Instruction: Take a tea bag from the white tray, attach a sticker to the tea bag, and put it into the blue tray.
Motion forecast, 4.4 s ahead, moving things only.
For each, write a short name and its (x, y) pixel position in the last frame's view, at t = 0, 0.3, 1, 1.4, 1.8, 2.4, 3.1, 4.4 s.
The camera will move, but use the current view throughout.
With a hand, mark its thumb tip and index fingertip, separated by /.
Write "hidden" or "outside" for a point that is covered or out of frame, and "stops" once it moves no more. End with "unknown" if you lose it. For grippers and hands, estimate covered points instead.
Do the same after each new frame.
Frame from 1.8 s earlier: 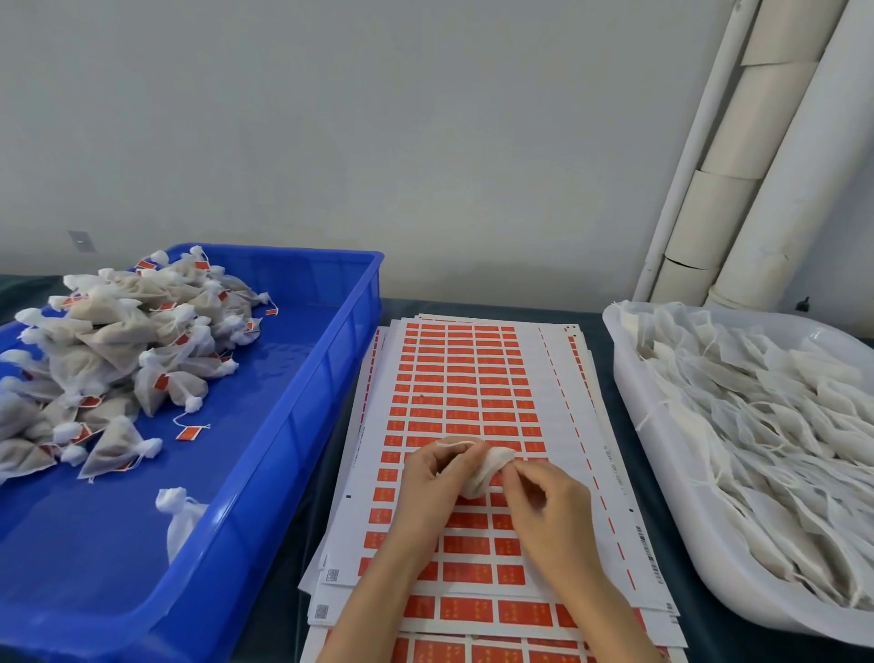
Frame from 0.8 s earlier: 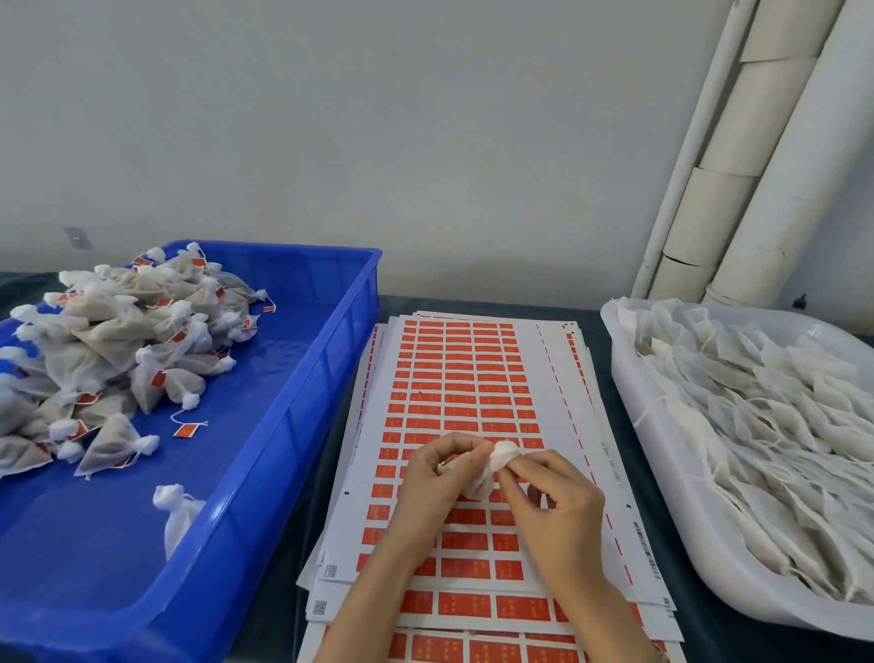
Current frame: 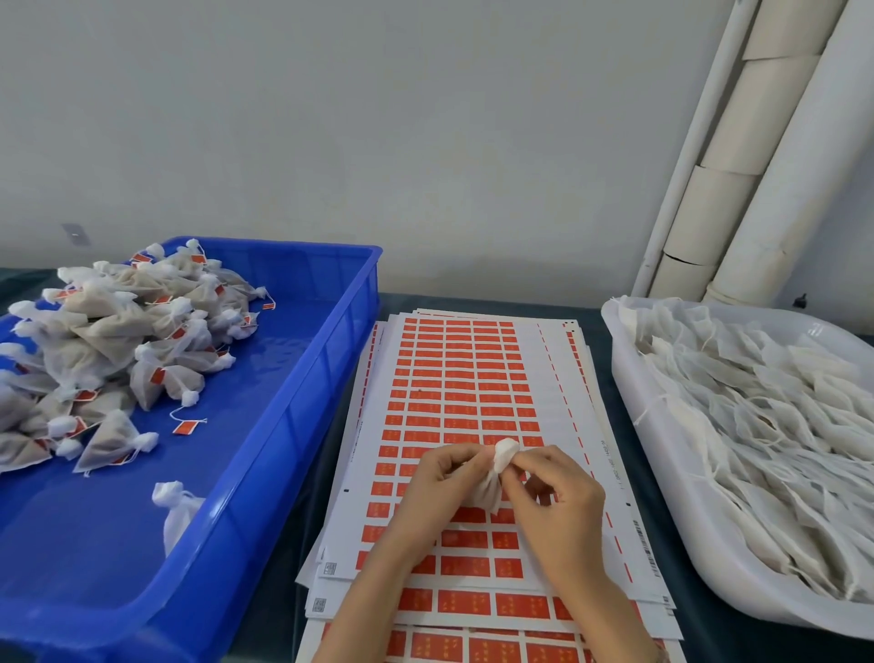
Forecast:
white drawstring tea bag: (494, 474) (487, 474) (491, 476) (488, 479) (470, 468) (479, 472) (470, 469) (454, 460)
left hand: (494, 448)/(512, 462) (493, 447)/(501, 453) (490, 452)/(497, 460) (505, 447)/(509, 436) (486, 441)/(491, 445) (510, 460)/(511, 458) (496, 448)/(500, 447) (471, 436)/(488, 439)
right hand: (496, 470)/(498, 454) (494, 474)/(497, 452) (502, 474)/(502, 456) (490, 468)/(496, 449) (497, 466)/(500, 455) (530, 454)/(535, 451) (533, 448)/(537, 444) (505, 496)/(557, 438)

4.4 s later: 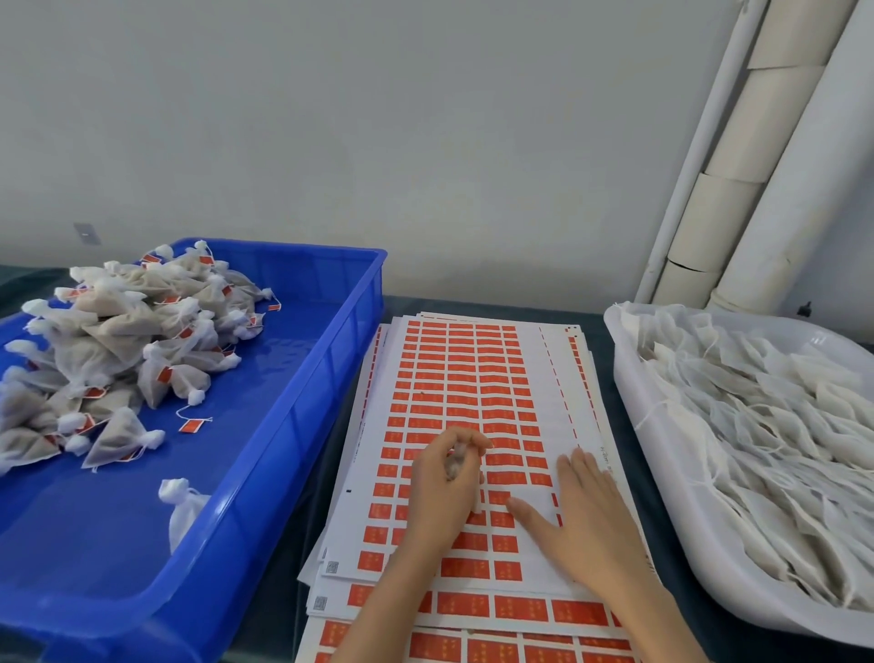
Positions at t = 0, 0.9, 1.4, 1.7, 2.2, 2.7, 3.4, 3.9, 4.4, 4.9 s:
white drawstring tea bag: (455, 462) (489, 465) (498, 456) (495, 454) (501, 460) (494, 468) (491, 468) (489, 469) (487, 468) (497, 480)
sheet of red stickers: (482, 431) (468, 418) (471, 413) (470, 407) (473, 414) (474, 415) (476, 420) (476, 418) (483, 424) (504, 430)
left hand: (473, 438)/(489, 441) (548, 477)/(540, 430) (544, 479)/(547, 443) (545, 475)/(545, 446) (546, 480)/(548, 462) (539, 472)/(541, 455) (549, 474)/(538, 439) (556, 479)/(538, 438) (545, 464)/(535, 437) (564, 485)/(552, 455)
right hand: (505, 498)/(558, 441) (533, 497)/(551, 444) (528, 495)/(550, 444) (532, 494)/(562, 448) (531, 497)/(553, 451) (530, 493)/(557, 447) (549, 477)/(544, 456) (555, 472)/(590, 432) (564, 488)/(555, 469) (557, 490)/(559, 470)

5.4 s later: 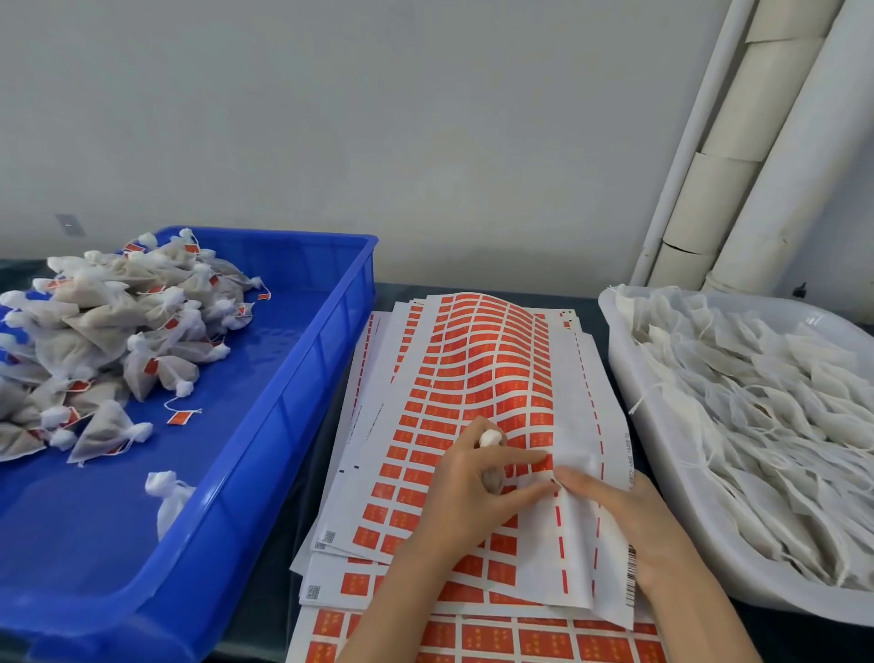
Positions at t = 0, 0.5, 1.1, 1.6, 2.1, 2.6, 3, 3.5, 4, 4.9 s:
white drawstring tea bag: (492, 469) (490, 467) (479, 457) (480, 476) (479, 472) (479, 480) (479, 480) (481, 482) (481, 470) (442, 458)
sheet of red stickers: (500, 417) (496, 416) (499, 426) (475, 426) (472, 425) (477, 427) (481, 425) (479, 427) (477, 425) (471, 425)
small red sticker: hidden hidden hidden (517, 481) (517, 481) (517, 481) (517, 481) (517, 481) (521, 482) (490, 454)
left hand: (555, 475)/(543, 444) (543, 467)/(537, 441) (519, 451)/(516, 431) (541, 483)/(531, 450) (520, 473)/(523, 449) (531, 476)/(527, 453) (533, 482)/(529, 454) (538, 481)/(534, 451) (528, 478)/(529, 456) (483, 435)/(483, 436)
right hand: (553, 477)/(556, 452) (559, 471)/(554, 444) (557, 481)/(565, 459) (546, 476)/(540, 450) (554, 478)/(539, 458) (529, 486)/(538, 453) (531, 496)/(535, 459) (533, 486)/(543, 452) (540, 480)/(549, 451) (544, 469)/(580, 433)

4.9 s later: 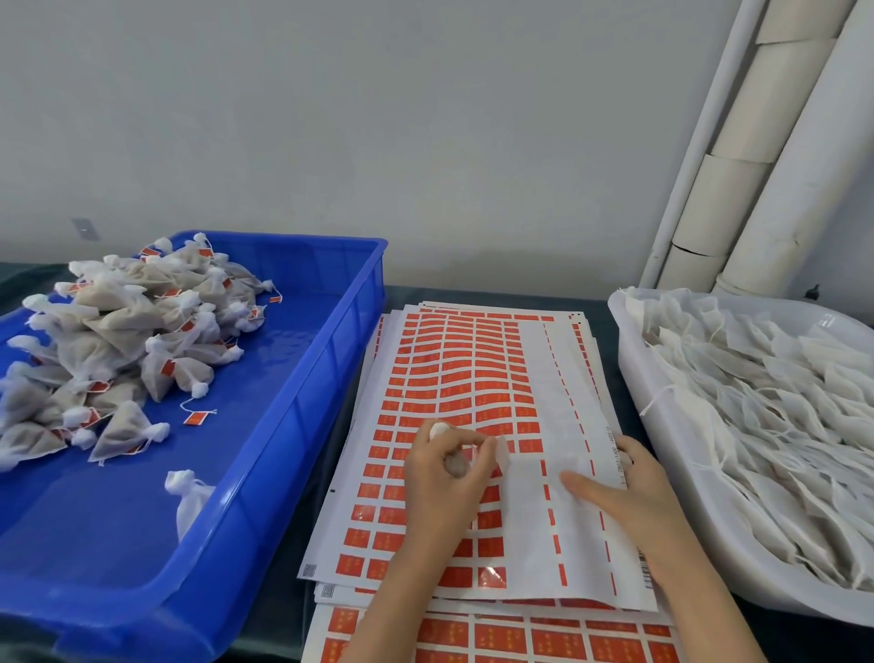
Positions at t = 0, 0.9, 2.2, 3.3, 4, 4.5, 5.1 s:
white drawstring tea bag: (453, 459) (450, 432) (471, 470) (486, 481) (478, 475) (477, 473) (471, 468)
small red sticker: (501, 455) (511, 423) (547, 439) (532, 465) (527, 467) (525, 455) (518, 448)
left hand: (494, 436)/(494, 438) (484, 424)/(501, 410) (478, 440)/(489, 429) (530, 470)/(534, 463) (520, 459)/(521, 455) (512, 456)/(517, 459) (503, 450)/(510, 450)
right hand: (555, 470)/(591, 435) (522, 446)/(526, 419) (558, 422)/(506, 454) (531, 454)/(527, 445) (530, 456)/(527, 444) (543, 435)/(540, 414) (523, 460)/(531, 441)

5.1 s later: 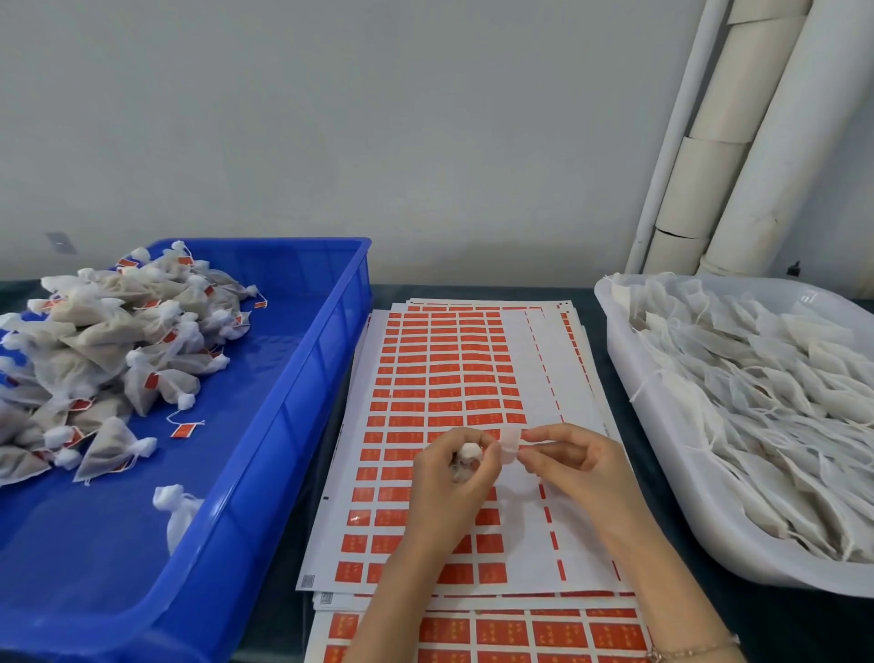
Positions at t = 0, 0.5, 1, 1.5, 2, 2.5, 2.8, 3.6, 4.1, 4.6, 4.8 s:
white drawstring tea bag: (466, 463) (471, 466) (466, 465) (460, 473) (461, 469) (471, 464) (472, 464) (457, 478) (103, 490) (160, 554) hidden
small red sticker: (511, 442) (517, 446) (507, 454) (501, 451) (505, 447) (510, 451) (515, 451) (490, 423) hidden hidden hidden
left hand: (497, 443)/(503, 444) (506, 446)/(512, 445) (501, 442)/(514, 455) (488, 433)/(494, 454) (494, 434)/(501, 453) (509, 448)/(512, 444) (505, 447)/(509, 439) (469, 455)/(468, 432) (114, 425)/(126, 417) (165, 492)/(181, 463) (353, 456)/(372, 430)
right hand: (517, 452)/(524, 433) (520, 443)/(522, 425) (518, 446)/(518, 435) (510, 462)/(503, 445) (524, 450)/(519, 451) (512, 449)/(514, 445) (515, 446)/(515, 444) (489, 404)/(481, 399) (90, 466)/(102, 453) (176, 481)/(158, 464) (340, 438)/(332, 427)

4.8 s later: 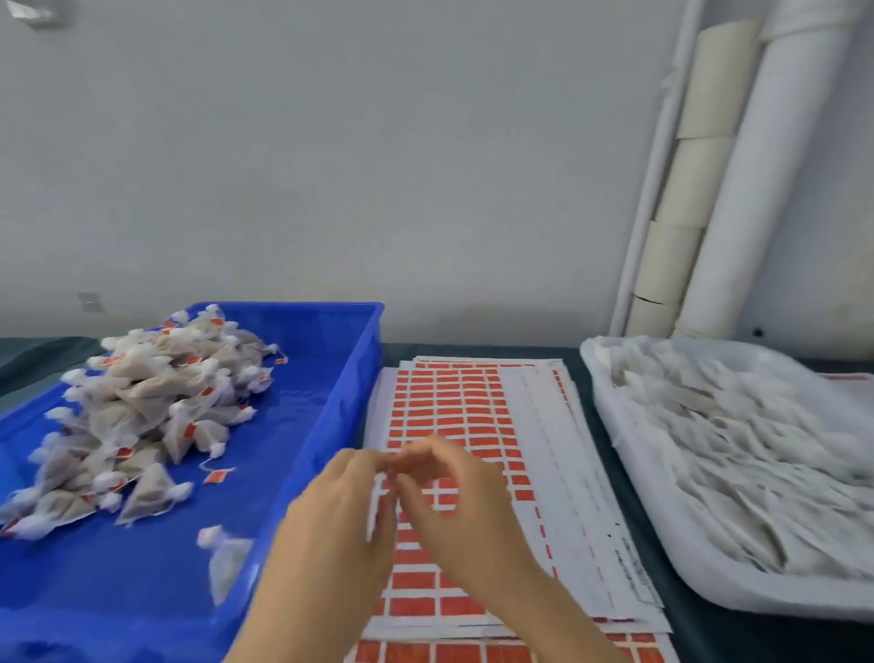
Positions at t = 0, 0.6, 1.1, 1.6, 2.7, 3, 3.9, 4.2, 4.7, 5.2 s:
white drawstring tea bag: hidden (743, 519) (741, 515) (636, 449) (474, 504) (470, 502) (476, 520) (473, 525) (467, 524) (465, 523)
left hand: (395, 485)/(410, 464) (721, 498)/(743, 481) (724, 477)/(732, 478) (629, 408)/(637, 410) (478, 479)/(464, 474) (502, 485)/(470, 462) (493, 490)/(496, 487) (487, 489)/(494, 498) (461, 488)/(475, 496) (459, 477)/(476, 489)
right hand: (384, 471)/(379, 462) (740, 528)/(742, 504) (757, 508)/(758, 522) (665, 411)/(665, 415) (505, 478)/(504, 467) (488, 495)/(485, 483) (496, 495)/(491, 481) (503, 490)/(499, 479) (519, 480)/(517, 470) (536, 475)/(536, 466)

